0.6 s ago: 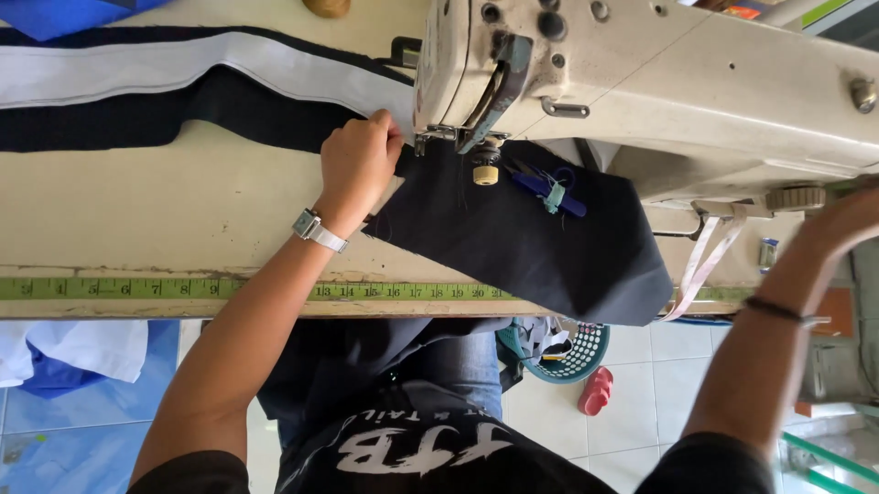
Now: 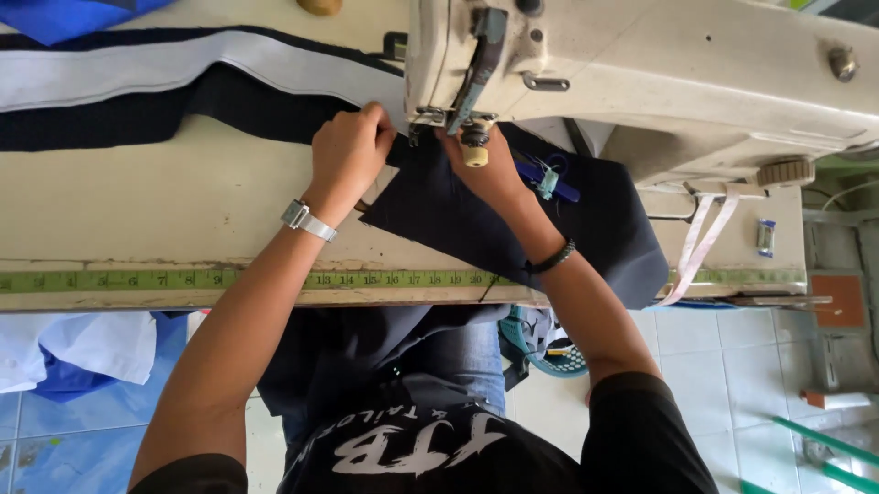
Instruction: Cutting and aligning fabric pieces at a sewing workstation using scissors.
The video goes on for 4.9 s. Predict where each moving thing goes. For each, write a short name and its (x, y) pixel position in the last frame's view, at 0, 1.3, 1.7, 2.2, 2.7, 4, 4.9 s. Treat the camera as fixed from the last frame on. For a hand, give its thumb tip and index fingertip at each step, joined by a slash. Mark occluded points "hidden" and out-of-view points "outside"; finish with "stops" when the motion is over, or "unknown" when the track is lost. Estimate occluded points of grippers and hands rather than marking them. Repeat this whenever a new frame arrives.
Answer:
black fabric strip with white band: (206, 80) (186, 157) (181, 157) (145, 151) (257, 108) (199, 132) (248, 156)
wide dark fabric piece: (536, 222) (551, 212) (547, 208) (547, 203) (547, 203) (554, 201) (542, 205)
blue thread snips: (544, 180) (544, 180) (544, 180) (544, 180) (544, 180) (544, 180) (564, 198)
left hand: (388, 132)/(380, 131) (309, 216)/(303, 195) (411, 170)/(413, 170) (342, 133)/(345, 134) (343, 116)/(350, 115) (310, 85)/(310, 73) (232, 166)/(243, 161)
right hand: (439, 135)/(443, 128) (421, 191)/(415, 187) (391, 209)/(388, 209) (224, 110)/(213, 103) (283, 18)/(263, 30) (444, 207)/(439, 175) (572, 212)/(582, 200)

